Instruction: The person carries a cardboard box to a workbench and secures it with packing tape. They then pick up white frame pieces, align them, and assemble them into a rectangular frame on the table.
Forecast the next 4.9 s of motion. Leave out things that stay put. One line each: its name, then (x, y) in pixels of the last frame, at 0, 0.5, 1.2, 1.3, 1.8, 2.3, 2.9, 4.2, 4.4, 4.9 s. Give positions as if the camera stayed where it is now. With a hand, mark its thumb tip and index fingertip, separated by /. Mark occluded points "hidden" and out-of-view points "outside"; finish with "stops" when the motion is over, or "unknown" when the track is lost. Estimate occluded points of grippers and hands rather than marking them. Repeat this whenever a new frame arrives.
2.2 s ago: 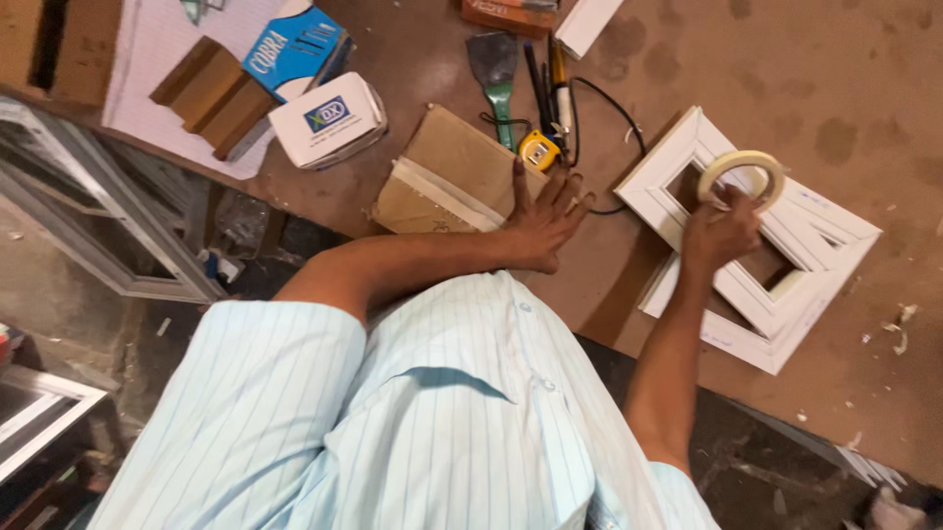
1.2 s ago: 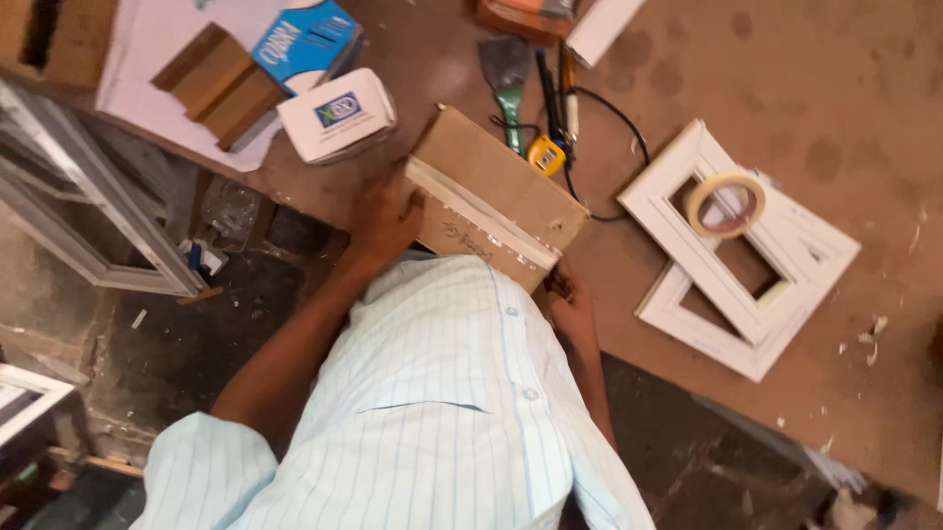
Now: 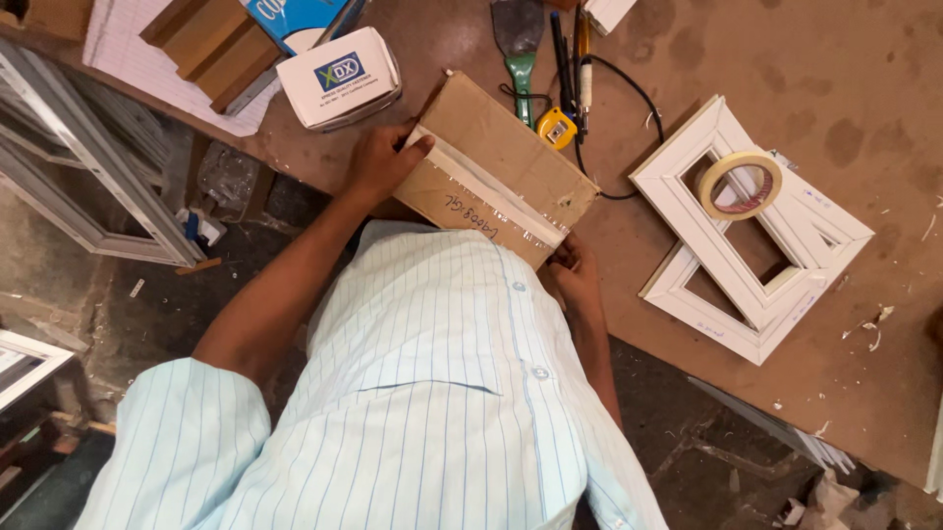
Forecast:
taped brown cardboard box: (494, 174) (494, 170) (510, 186) (508, 181) (511, 173) outside outside hidden hidden hidden
left hand: (427, 140)/(423, 137) (441, 149)/(427, 123) (442, 150)/(436, 133) (448, 158)/(429, 125) (429, 182)/(412, 139) (199, 93)/(200, 72) outside unknown
right hand: (553, 266)/(546, 220) (547, 265)/(536, 244) (579, 286)/(567, 252) (580, 287)/(570, 252) (592, 270)/(608, 226) (611, 261)/(643, 203) (572, 218)/(600, 156) (598, 204)/(639, 166) (599, 206)/(641, 169) (588, 189)/(633, 157)

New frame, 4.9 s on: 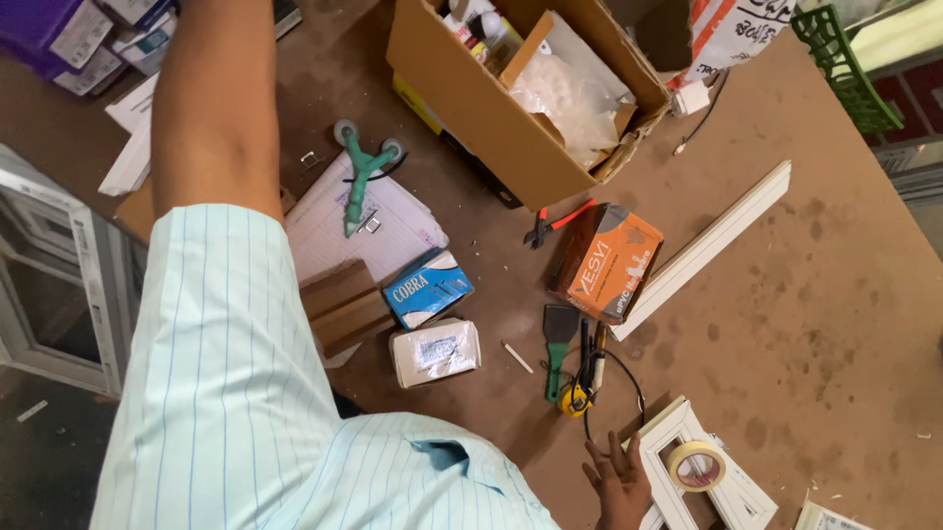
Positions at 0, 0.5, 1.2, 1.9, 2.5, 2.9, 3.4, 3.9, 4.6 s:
roll of masking tape: (695, 467) (695, 467) (695, 467) (695, 467) (695, 467) (695, 463) (705, 489) (685, 470) (745, 502)
long narrow white frame: (697, 483) (697, 483) (697, 483) (697, 483) (695, 485) (681, 476) (742, 509) (698, 497) (792, 510)
small white XDX box: (436, 352) (436, 352) (441, 347) (481, 313) (528, 261) (524, 267) stops
yellow tape measure: (575, 399) (575, 399) (575, 399) (595, 380) (625, 372) stops
dark pens: (585, 353) (585, 353) (585, 353) (602, 349) (618, 355) stops
right hand: (605, 460)/(636, 437) (633, 499)/(656, 486) (584, 455)/(607, 440) (581, 390)/(603, 363) (672, 450)/(684, 447) (635, 477)/(672, 465) outside (646, 510)/(681, 488) outside

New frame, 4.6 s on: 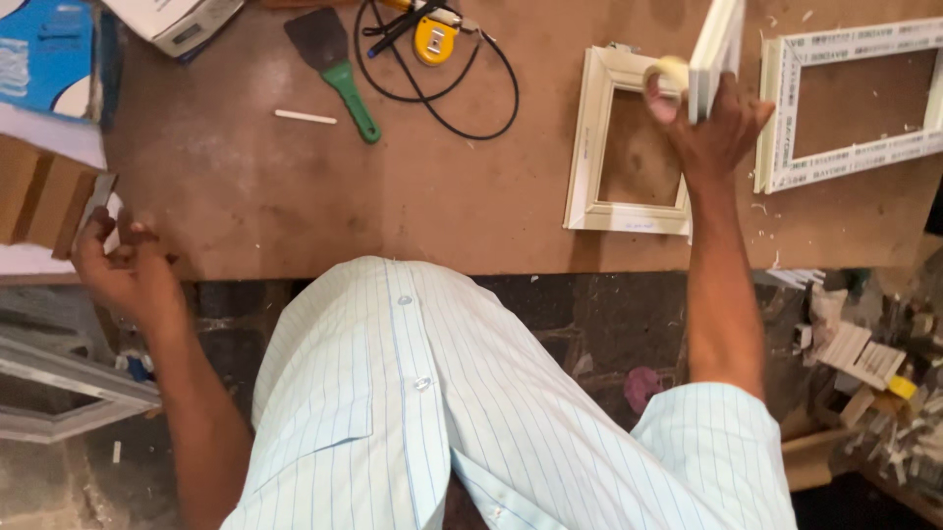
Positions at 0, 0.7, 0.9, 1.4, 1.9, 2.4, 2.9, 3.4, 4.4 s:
roll of masking tape: (666, 88) (566, 195) stops
long narrow white frame: (718, 52) (423, 213) (398, 205) (355, 191) stops
left hand: (145, 237)/(108, 216) (111, 263)/(70, 243) (51, 315)/(3, 308) (1, 329)/outside (132, 106)/(114, 75) outside unknown
right hand: (679, 98)/(713, 79) (374, 277)/(355, 250) (332, 272)/(306, 241) (278, 244)/(262, 189) (461, 239)/(477, 212) (487, 247)/(505, 234) (523, 232)/(540, 217) (498, 229)/(524, 215) (443, 212)/(482, 177)

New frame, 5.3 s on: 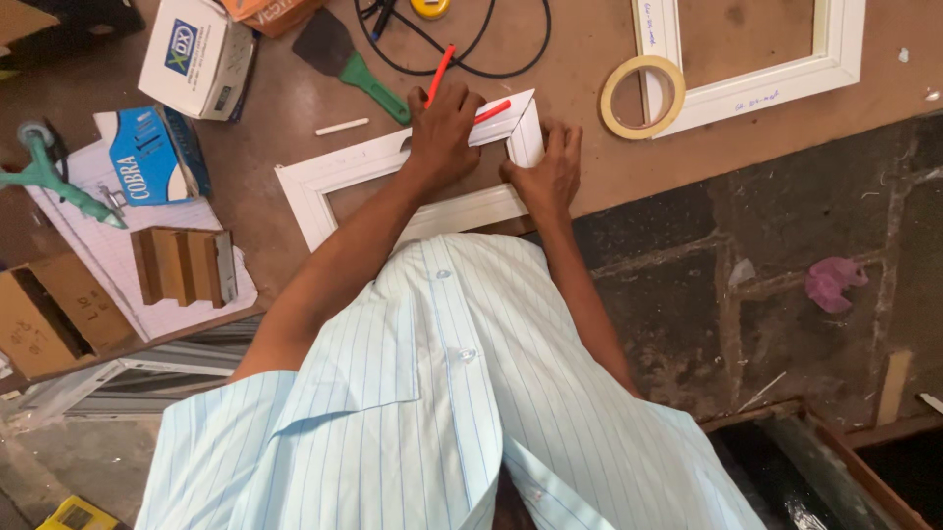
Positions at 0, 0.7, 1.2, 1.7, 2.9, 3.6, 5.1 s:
long narrow white frame: (415, 174) (444, 175) (446, 170) (514, 143) (261, 332) (333, 297) (286, 87)
red-handled cutting pliers: (449, 103) (473, 104) (457, 82) (371, 100) (381, 102) stops
left hand: (470, 144)/(480, 107) (498, 151)/(497, 104) (477, 109)/(476, 83) (379, 122)/(354, 92) (177, 327)/(294, 301) (270, 250)/(380, 248) outside
right hand: (508, 168)/(542, 126) (531, 159)/(566, 117) (537, 141)/(573, 78) (620, 130)/(645, 29) (344, 329)/(325, 284) (381, 307)/(364, 264) (274, 40)/outside

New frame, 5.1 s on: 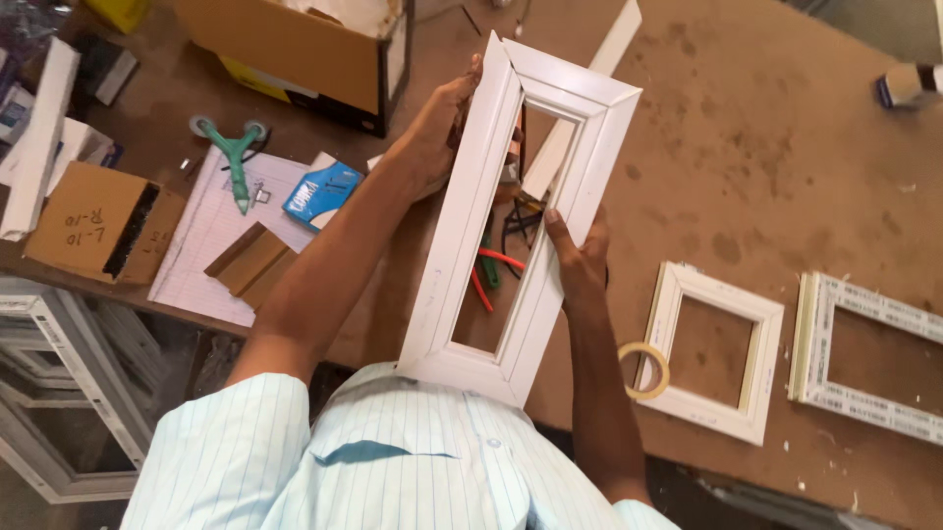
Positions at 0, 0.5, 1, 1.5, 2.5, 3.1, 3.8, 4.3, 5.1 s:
long narrow white frame: (511, 228) (516, 240) (520, 262) (527, 269) (527, 261) (546, 245) (546, 255) (550, 260) (576, 282)
left hand: (471, 51)/(513, 100) (516, 115)/(518, 123) (540, 176)/(538, 152) (555, 179)/(553, 159) (530, 176)/(527, 172) (528, 168)/(542, 169) (530, 183)/(550, 206) (528, 218)/(548, 222) (501, 292)/(507, 278)
right hand: (550, 212)/(558, 200) (551, 217)/(568, 213) (551, 170)/(571, 107) (569, 162)/(586, 139) (562, 284)/(603, 245) (563, 271)/(540, 264) (558, 281)/(543, 284) (562, 286)/(547, 269) (569, 308)/(569, 312)

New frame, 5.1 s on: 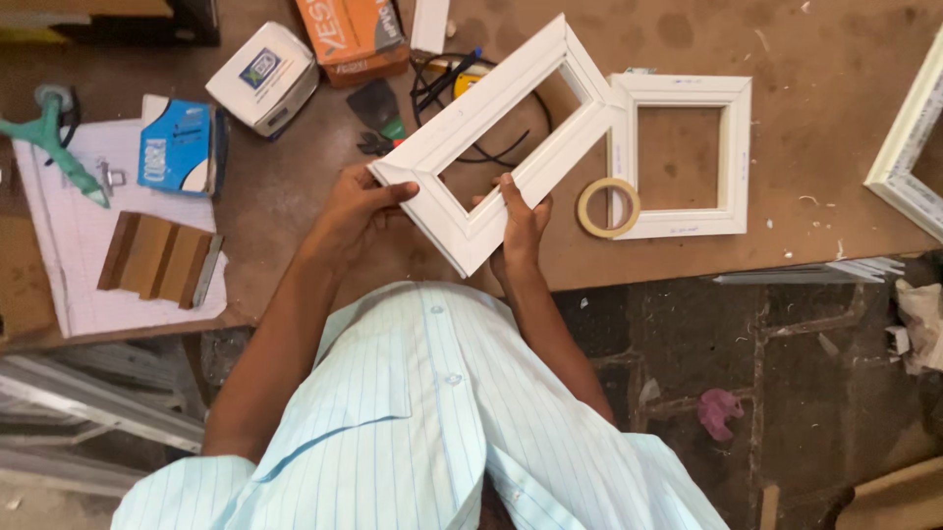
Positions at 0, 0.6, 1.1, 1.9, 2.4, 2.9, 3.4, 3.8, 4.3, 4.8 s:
long narrow white frame: (501, 143) (454, 179) (402, 209) (383, 244) (388, 249) (411, 247) (422, 247) (434, 248) (430, 247) (424, 247)
left hand: (415, 190)/(421, 169) (361, 203)/(360, 191) (291, 250)/(265, 232) (458, 226)/(478, 176) (462, 222)/(477, 194) (464, 227)/(484, 197) (443, 232)/(459, 199) (403, 232)/(402, 204) (360, 241)/(355, 206) (343, 243)/(307, 206)
right hand: (504, 176)/(508, 180) (481, 256)/(480, 250) (505, 189)/(530, 159) (484, 248)/(516, 229) (473, 252)/(509, 218) (496, 249)/(537, 223) (504, 254)/(538, 232) (514, 257)/(545, 236) (506, 248)/(540, 221) (504, 247)/(535, 218)

